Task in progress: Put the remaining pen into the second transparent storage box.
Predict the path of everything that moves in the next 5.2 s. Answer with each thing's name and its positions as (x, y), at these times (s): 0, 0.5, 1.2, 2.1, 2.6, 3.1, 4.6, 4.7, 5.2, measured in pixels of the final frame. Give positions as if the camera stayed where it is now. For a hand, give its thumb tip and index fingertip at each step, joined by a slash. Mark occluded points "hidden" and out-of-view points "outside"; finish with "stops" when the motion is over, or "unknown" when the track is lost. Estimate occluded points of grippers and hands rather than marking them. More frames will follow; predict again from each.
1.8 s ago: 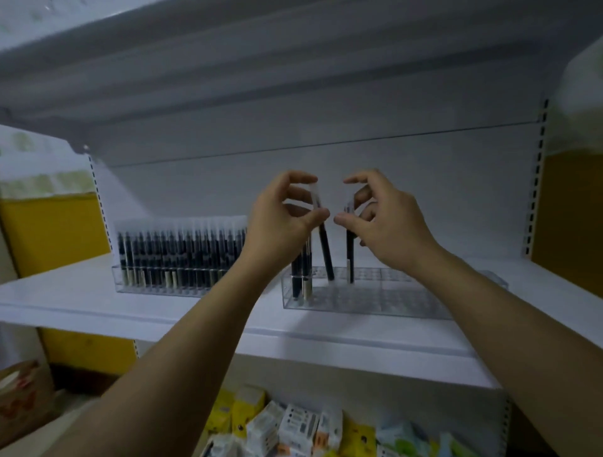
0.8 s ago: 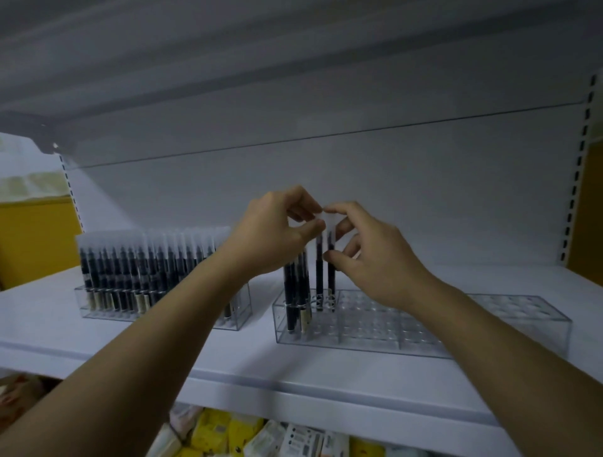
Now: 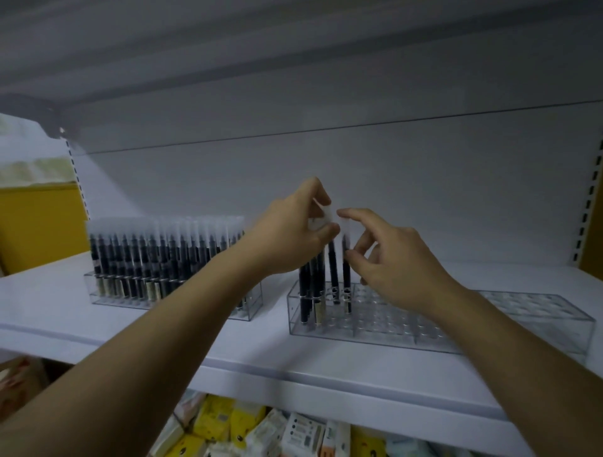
left hand: (340, 222)/(332, 199) (341, 227)/(334, 215) (311, 258)/(305, 201) outside outside outside outside outside outside
right hand: (343, 248)/(335, 206) (342, 251)/(337, 205) (334, 268)/(342, 205) outside outside outside outside outside outside

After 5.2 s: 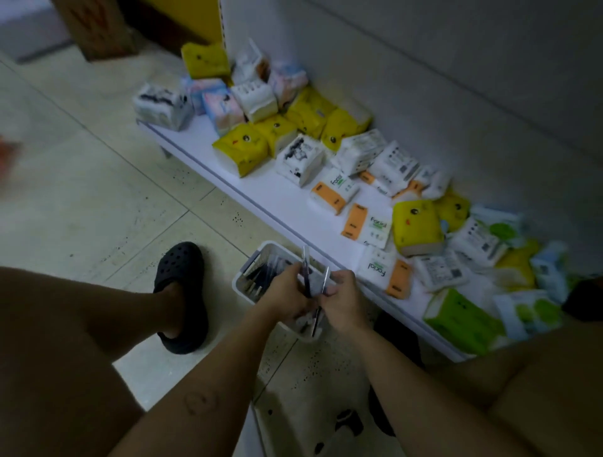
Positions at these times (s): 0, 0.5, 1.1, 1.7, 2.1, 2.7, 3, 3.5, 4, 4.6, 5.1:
black pen with clear cap: (306, 273) (388, 239) outside hidden hidden hidden hidden hidden hidden hidden hidden
black pen with clear cap: (320, 300) (409, 278) outside hidden hidden hidden hidden hidden hidden hidden hidden
left hand: (316, 305)/(311, 276) (397, 256)/(396, 261) unknown
right hand: (315, 294)/(328, 279) (414, 262)/(420, 265) unknown

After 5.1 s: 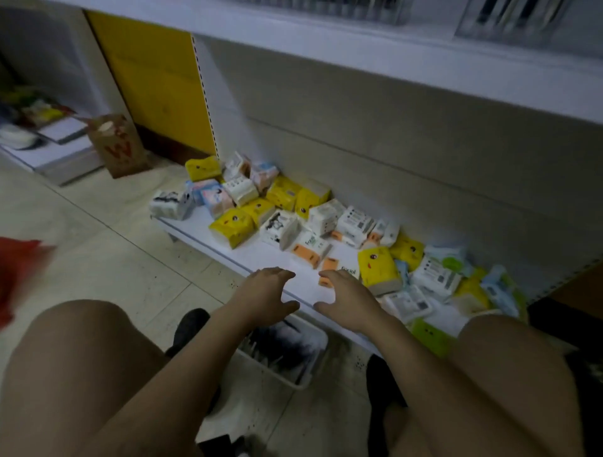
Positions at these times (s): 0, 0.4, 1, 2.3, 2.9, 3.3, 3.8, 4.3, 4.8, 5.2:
black pen with clear cap: hidden hidden hidden (267, 331) (282, 307) (316, 267) (369, 180) outside outside outside
black pen with clear cap: hidden hidden hidden (302, 363) (303, 332) (334, 283) (404, 185) outside outside outside
left hand: (301, 302)/(295, 268) (286, 356)/(277, 345) (274, 341)/(268, 342) (275, 348)/(268, 325) (288, 305)/(288, 306) (322, 262)/(315, 210) (379, 181)/(402, 99) outside outside outside
right hand: (312, 301)/(319, 267) (308, 346)/(314, 328) (285, 356)/(285, 353) (290, 356)/(293, 353) (298, 311)/(300, 295) (335, 258)/(339, 236) (405, 141)/(415, 93) outside outside outside

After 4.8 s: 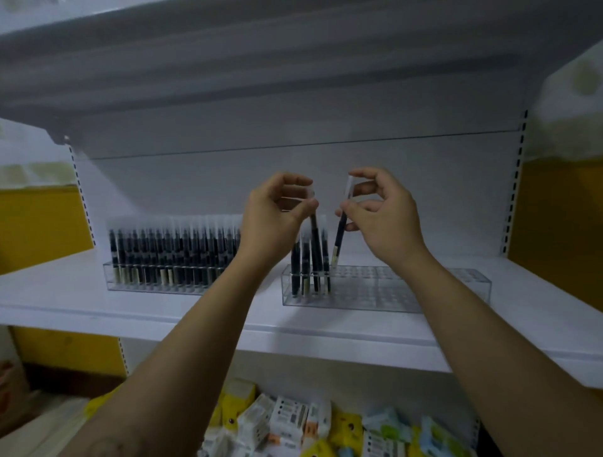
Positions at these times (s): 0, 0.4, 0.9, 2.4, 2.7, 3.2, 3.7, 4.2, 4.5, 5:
black pen with clear cap: (342, 222) (330, 242) (324, 258) stops
left hand: (316, 198)/(312, 183) (309, 196)/(305, 181) (314, 207)/(311, 193) outside/(170, 422) outside outside outside outside outside outside
right hand: (343, 200)/(349, 173) (326, 219)/(328, 195) (322, 245)/(313, 205) outside/(201, 407) outside outside outside outside outside outside

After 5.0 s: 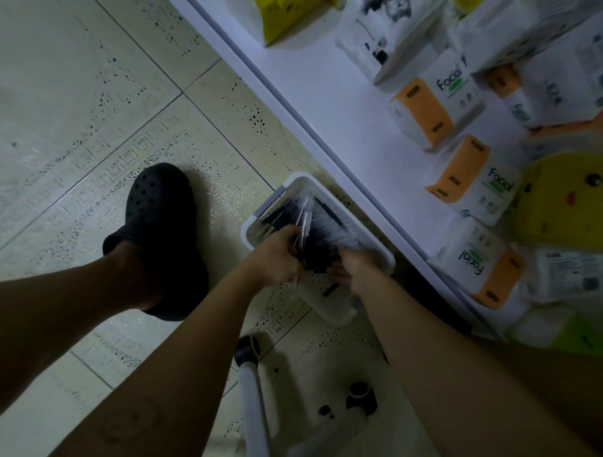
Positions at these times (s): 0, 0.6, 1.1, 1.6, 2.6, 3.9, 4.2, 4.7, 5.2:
black pen with clear cap: (303, 236) (300, 242) (425, 303) hidden hidden hidden hidden hidden hidden
black pen with clear cap: hidden (340, 251) (550, 370) hidden hidden hidden hidden hidden hidden
left hand: (300, 273)/(308, 236) (321, 229)/(309, 247) unknown
right hand: (340, 247)/(333, 254) (355, 235)/(353, 249) outside unknown

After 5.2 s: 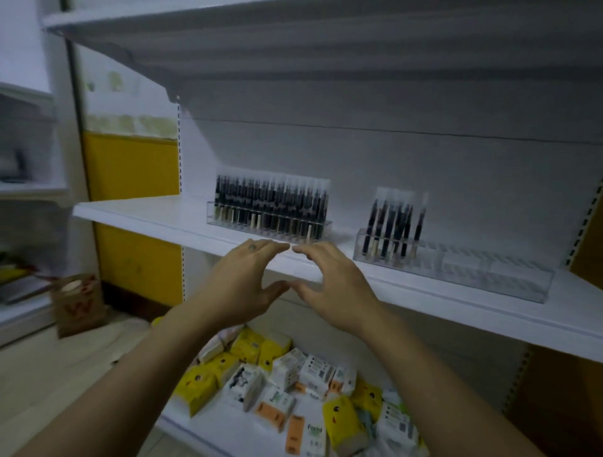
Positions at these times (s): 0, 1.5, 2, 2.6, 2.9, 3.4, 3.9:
black pen with clear cap: hidden hidden hidden outside outside outside (234, 432)
black pen with clear cap: hidden hidden hidden outside outside outside (252, 422)
left hand: (295, 279)/(294, 236) outside outside outside outside outside/(232, 456) (231, 395)/(242, 380)
right hand: (291, 276)/(292, 242) outside outside outside outside outside (253, 403)/(250, 381)

